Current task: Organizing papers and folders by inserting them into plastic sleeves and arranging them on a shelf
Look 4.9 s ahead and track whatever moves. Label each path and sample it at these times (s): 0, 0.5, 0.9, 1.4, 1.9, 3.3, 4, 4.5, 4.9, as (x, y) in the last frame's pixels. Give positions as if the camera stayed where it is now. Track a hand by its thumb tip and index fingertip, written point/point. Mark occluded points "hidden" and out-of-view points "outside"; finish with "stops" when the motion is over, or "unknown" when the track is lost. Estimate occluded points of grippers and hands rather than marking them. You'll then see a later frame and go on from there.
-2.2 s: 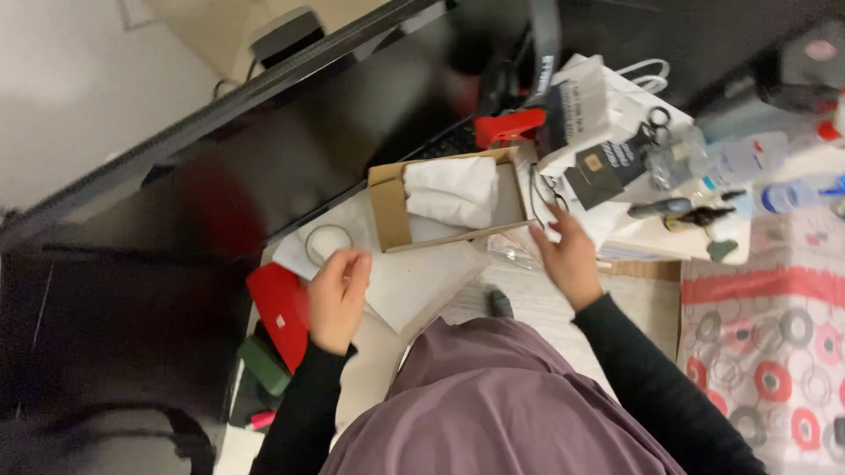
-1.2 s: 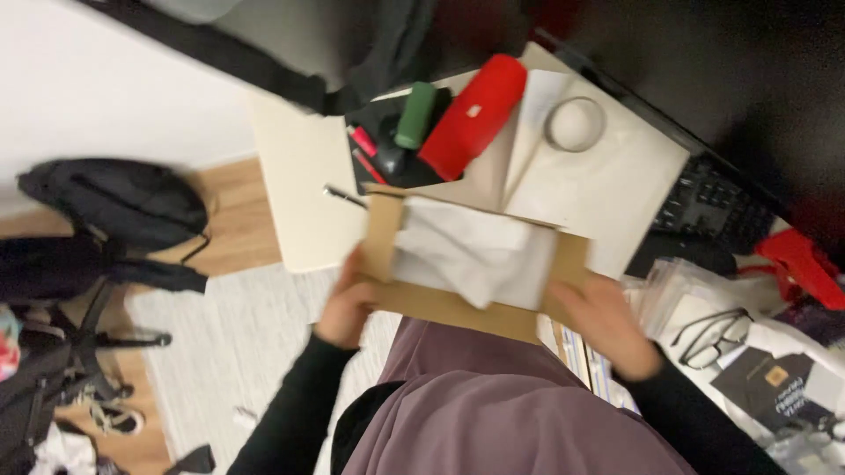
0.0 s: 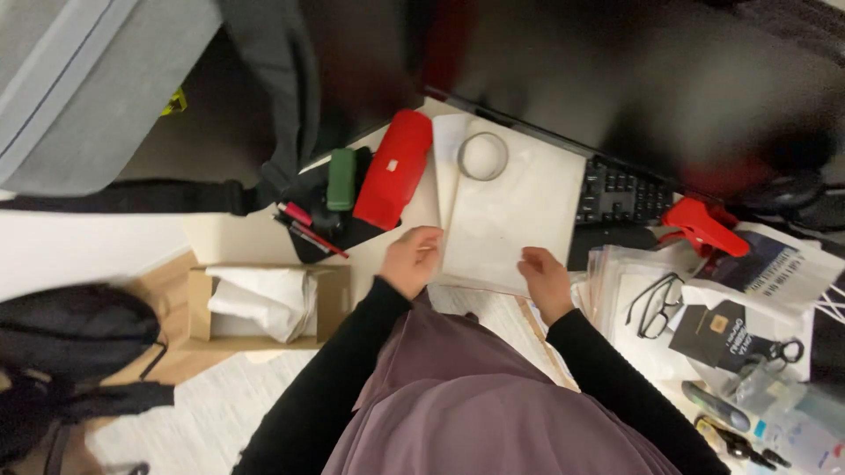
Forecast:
roll of clear tape: (483, 156) (471, 168) (404, 256) (370, 259) stops
zip bag of white paper: (512, 211) (512, 211) (515, 216) (510, 219) (512, 233) (569, 294) (384, 292) (352, 318) (213, 339)
left hand: (432, 248)/(436, 231) (459, 200)/(470, 186) (404, 285)/(406, 280) (429, 268)/(421, 247) (427, 235)/(414, 230) (458, 283)/(464, 265) (381, 305)/(373, 248) (424, 306)/(419, 254) (346, 357)/(323, 317)
right hand: (517, 267)/(519, 251) (532, 247)/(566, 224) (540, 246)/(573, 236) (531, 237)/(545, 235) (544, 239)/(553, 222) (660, 321)/(619, 302) (520, 285)/(504, 228) (607, 268)/(571, 259) (437, 255)/(417, 230)

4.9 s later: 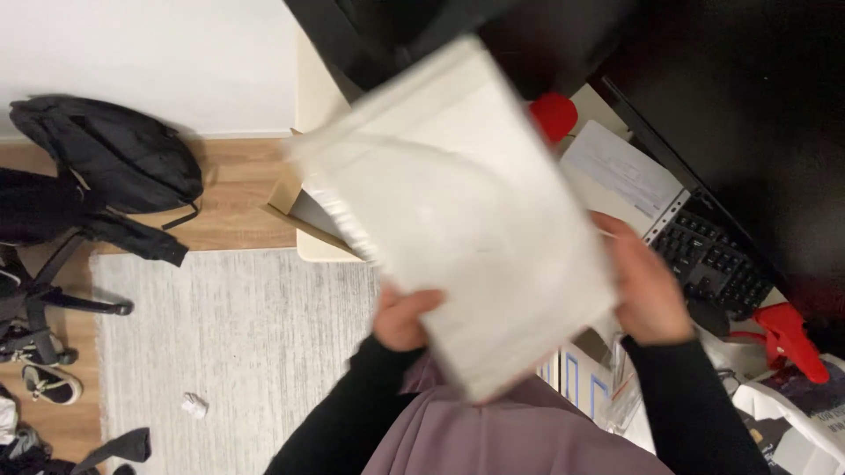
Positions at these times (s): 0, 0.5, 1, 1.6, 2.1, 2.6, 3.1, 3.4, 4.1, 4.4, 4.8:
white cloth: (353, 193) (350, 179) (434, 194) (479, 291) (578, 249) (798, 79) (609, 311) (770, 333) (698, 266) (629, 268) (627, 288)
zip bag of white paper: (456, 218) (206, 299) (242, 260) (517, 194) (623, 242) (623, 294) (585, 229) (610, 242) (630, 220) (586, 190) (554, 225)
left hand: (452, 295)/(443, 249) (274, 374)/(263, 370) (285, 351)/(283, 346) (444, 252)/(498, 233) (561, 309)/(578, 260) (559, 311)/(572, 275) (532, 252)/(540, 216) (539, 267)/(561, 223) (595, 253)/(612, 231) (529, 210)/(576, 205) (493, 226)/(541, 212)
right hand: (596, 248)/(577, 217) (360, 214)/(357, 185) (459, 211)/(450, 167) (514, 321)/(486, 285) (582, 297)/(560, 258) (781, 125)/(778, 83) (620, 322)/(596, 297) (775, 277)/(799, 228) (667, 297)/(661, 271) (610, 325)/(603, 301) (635, 298)/(631, 264)

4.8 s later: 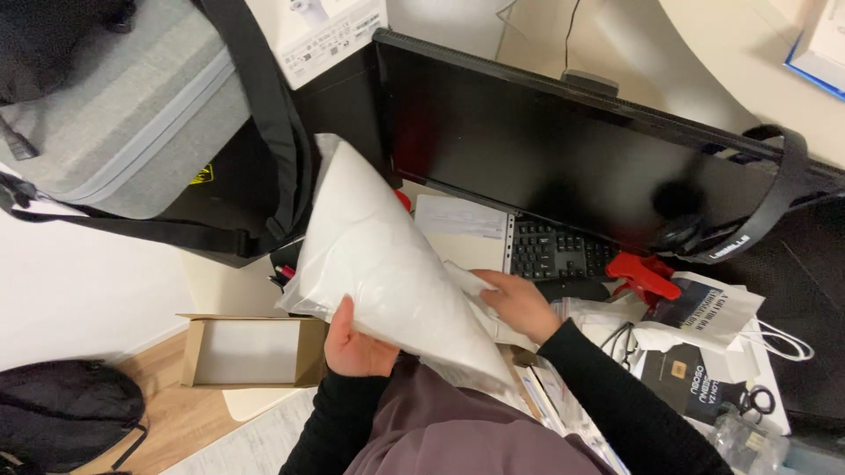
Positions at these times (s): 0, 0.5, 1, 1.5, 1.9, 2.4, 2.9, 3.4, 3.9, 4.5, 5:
white cloth: (469, 284) (411, 234) hidden hidden hidden hidden hidden hidden hidden hidden hidden
zip bag of white paper: (383, 270) (368, 277) (391, 230) (443, 188) (561, 117) outside outside outside outside outside outside
left hand: (335, 297)/(370, 267) (319, 306)/(353, 269) (336, 280)/(367, 244) (363, 238)/(406, 218) (495, 199)/(498, 142) outside outside outside outside outside outside
right hand: (483, 287)/(468, 264) (426, 269)/(413, 244) (489, 262)/(481, 260) (555, 278)/(536, 263) (710, 220)/(745, 190) outside outside outside outside outside outside

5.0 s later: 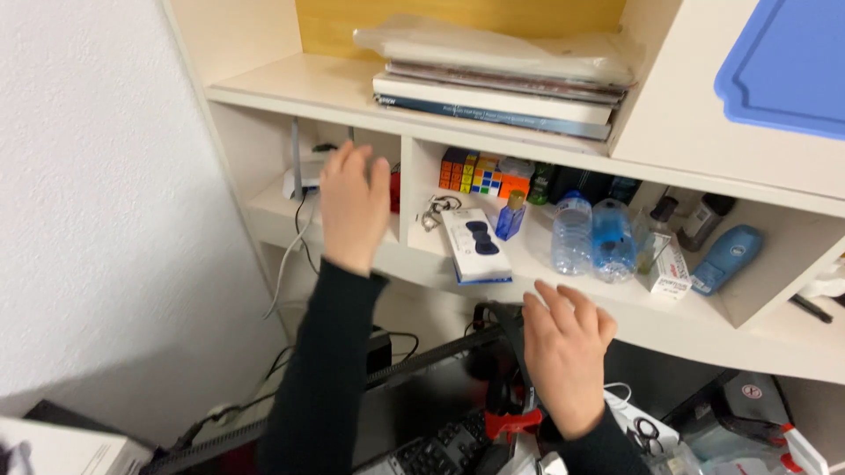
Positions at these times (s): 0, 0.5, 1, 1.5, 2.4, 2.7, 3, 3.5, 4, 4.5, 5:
punched sleeve with cream paper and form: outside outside outside outside outside outside outside outside outside (482, 41) outside
left hand: (380, 159)/(373, 148) (405, 454)/(405, 423) outside outside outside outside outside outside outside (367, 148)/(375, 105) (431, 257)/(431, 212)
right hand: (524, 309)/(527, 294) (550, 444)/(543, 428) outside outside outside outside outside outside/(455, 453) outside (582, 98)/(572, 75) (562, 44)/outside

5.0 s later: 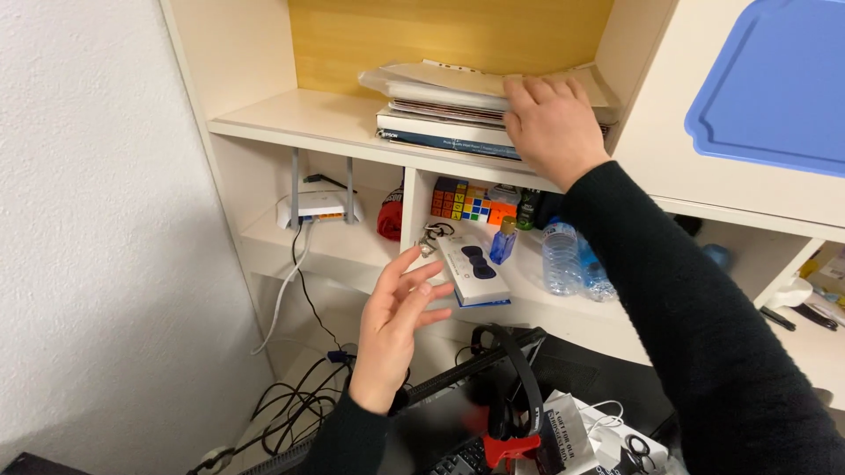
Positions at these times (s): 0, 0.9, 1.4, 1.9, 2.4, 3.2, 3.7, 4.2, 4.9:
small printed paper gift bag: (561, 433) (561, 433) (561, 433) (566, 418) (546, 420) stops
left hand: (426, 285)/(422, 248) outside/(480, 461) outside outside/(541, 455) outside outside outside outside outside
right hand: (516, 112)/(513, 78) outside/(644, 472) outside outside outside outside outside outside outside

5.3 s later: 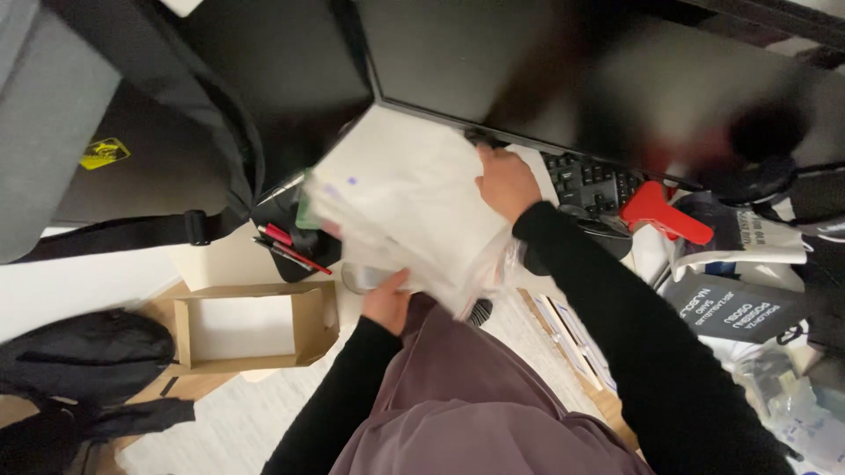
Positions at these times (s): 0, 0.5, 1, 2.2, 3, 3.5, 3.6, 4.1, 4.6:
stack of plastic sleeves with papers: (416, 205) (435, 190) (442, 178) (693, 176) stops
punched sleeve with white paper: (416, 191) (438, 188) (456, 173) (541, 134) (741, 13) hidden hidden hidden hidden
left hand: (405, 281)/(402, 261) (408, 249)/(409, 242) (412, 233)/(408, 243) (454, 212)/(430, 216) (468, 195)/(487, 182) (556, 120)/(578, 99) (567, 108)/(589, 90) (564, 121)/(584, 103) (498, 143)/(510, 129)
right hand: (465, 192)/(474, 155) (434, 270)/(419, 223) (468, 227)/(453, 208) (645, 198)/(646, 193) outside unknown

